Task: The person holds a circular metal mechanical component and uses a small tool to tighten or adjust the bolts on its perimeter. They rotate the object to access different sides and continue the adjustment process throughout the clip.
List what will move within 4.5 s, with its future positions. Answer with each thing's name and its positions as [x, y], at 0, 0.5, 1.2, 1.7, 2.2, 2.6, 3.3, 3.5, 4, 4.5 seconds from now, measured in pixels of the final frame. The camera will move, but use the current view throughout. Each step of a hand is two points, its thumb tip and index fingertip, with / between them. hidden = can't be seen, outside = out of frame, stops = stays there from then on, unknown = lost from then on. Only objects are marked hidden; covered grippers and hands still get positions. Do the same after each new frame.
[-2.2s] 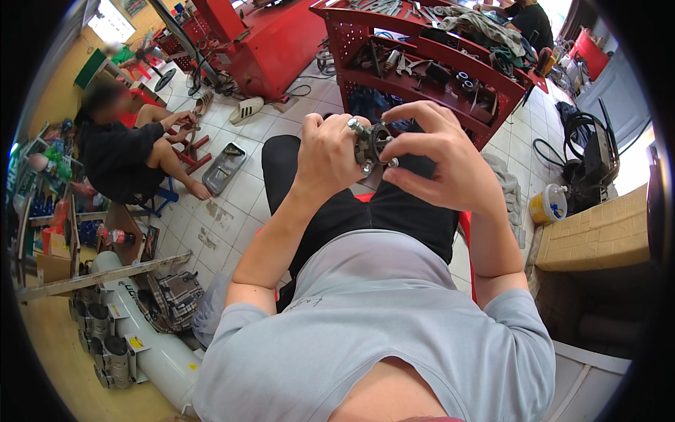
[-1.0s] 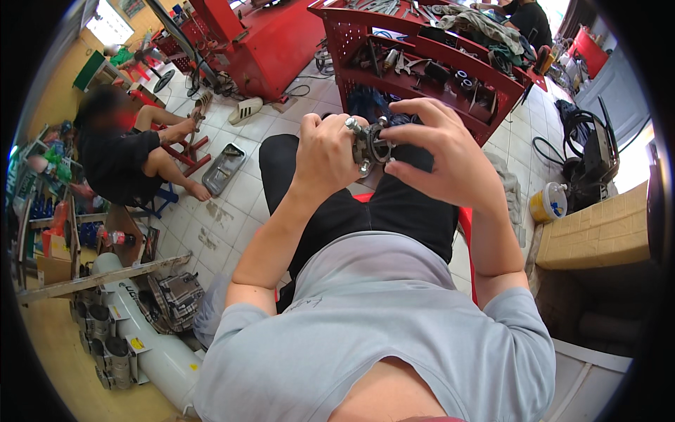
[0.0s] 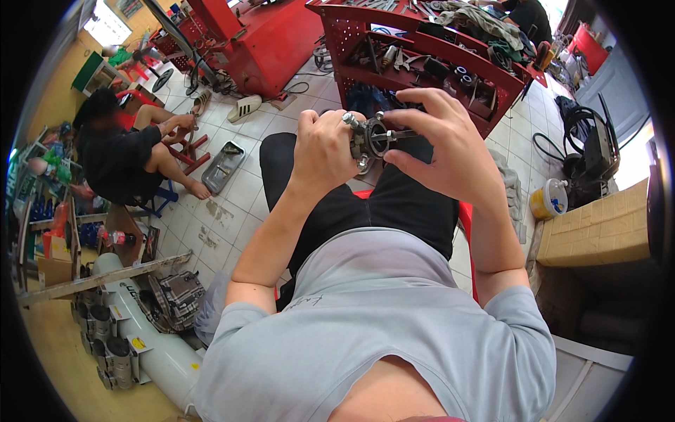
right hand: [393, 159]/[396, 135] [394, 166]/[392, 136] [392, 181]/[391, 156] [392, 183]/[384, 143] [390, 158]/[390, 121] [403, 209]/[391, 164] [402, 177]/[397, 132] [401, 199]/[389, 154] [395, 171]/[394, 131] [400, 170]/[396, 125]

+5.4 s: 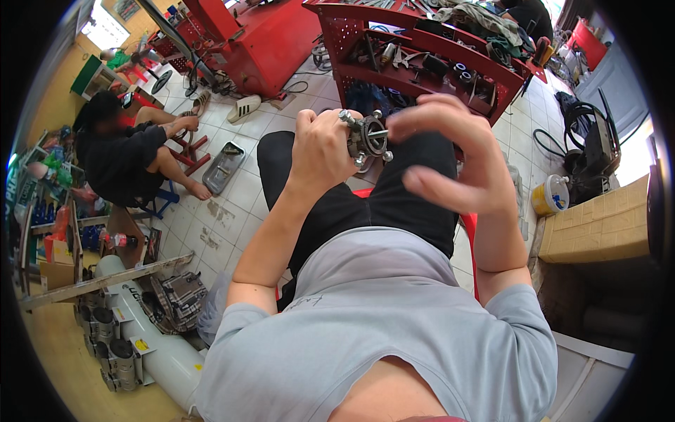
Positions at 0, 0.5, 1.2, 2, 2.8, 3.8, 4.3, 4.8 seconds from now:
small silver nut: hidden hidden [403, 126] hidden [407, 123] [405, 123] [404, 123] [399, 111]
right hand: [401, 177]/[395, 127] [402, 192]/[388, 140] [404, 185]/[396, 135] [397, 175]/[393, 136] [406, 180]/[397, 140] [404, 113]/[418, 111] [404, 134]/[403, 119] [403, 123]/[406, 99]

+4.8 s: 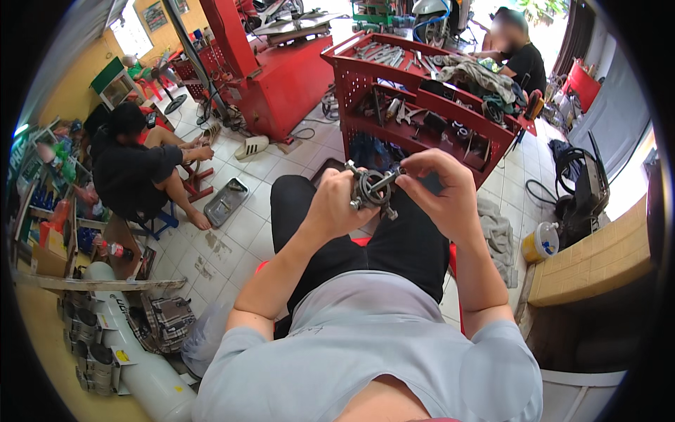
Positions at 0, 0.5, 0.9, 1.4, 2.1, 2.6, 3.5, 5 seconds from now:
small silver nut: [399, 170] [403, 171] [403, 175] [403, 178] [411, 184] stops
left hand: [376, 206]/[374, 191] [383, 211]/[379, 198] [387, 213]/[385, 200] [386, 218]/[380, 194] [375, 208]/[374, 187] stops
right hand: [401, 180]/[405, 160] [398, 181]/[407, 171] [400, 191]/[409, 173] [399, 190]/[415, 152] [404, 196]/[402, 176] [411, 191]/[402, 171] [415, 193]/[404, 173] [410, 189]/[405, 172]

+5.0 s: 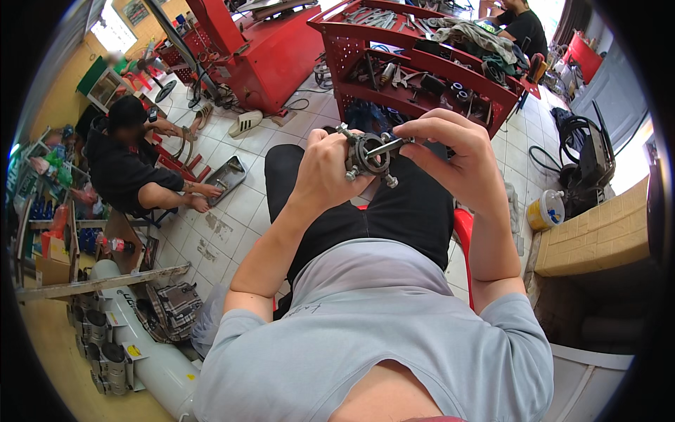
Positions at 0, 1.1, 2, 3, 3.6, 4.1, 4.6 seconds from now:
right hand: [409, 149]/[402, 129] [413, 150]/[404, 132] [406, 151]/[414, 133] [406, 152]/[409, 131] [402, 151]/[417, 137] [405, 153]/[412, 136] [410, 155]/[408, 136]

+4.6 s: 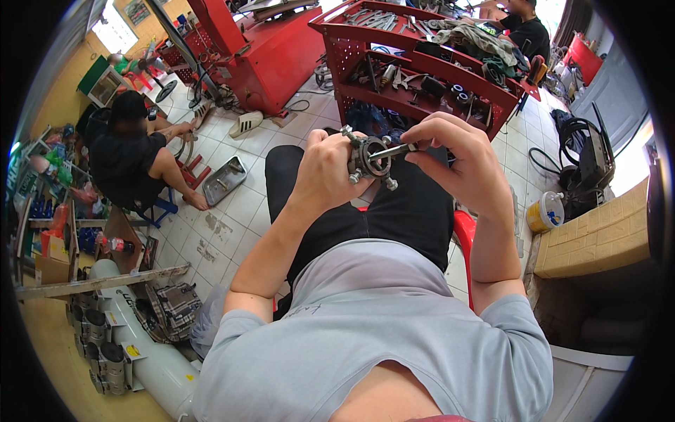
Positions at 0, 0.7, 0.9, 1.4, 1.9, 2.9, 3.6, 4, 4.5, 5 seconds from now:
metal ring puller with bolts and threaded rod: [372, 156] [369, 155] [361, 156] [358, 176] [363, 166] [382, 171] [375, 172] stops
small silver nut: [412, 147] [415, 143] [438, 130] hidden hidden hidden hidden hidden hidden hidden
left hand: [367, 172]/[368, 152] [366, 175]/[366, 151] [370, 172]/[366, 156] [377, 183]/[375, 173] [386, 193]/[381, 164] [388, 196]/[379, 172] [387, 198]/[381, 167] stops
right hand: [411, 157]/[410, 138] [416, 150]/[413, 131] [427, 142]/[425, 126] [391, 156]/[398, 167] [389, 153]/[390, 154] [401, 164]/[400, 155] [404, 170]/[401, 153] [402, 167]/[404, 155] [402, 175]/[403, 158] [402, 169]/[404, 160]

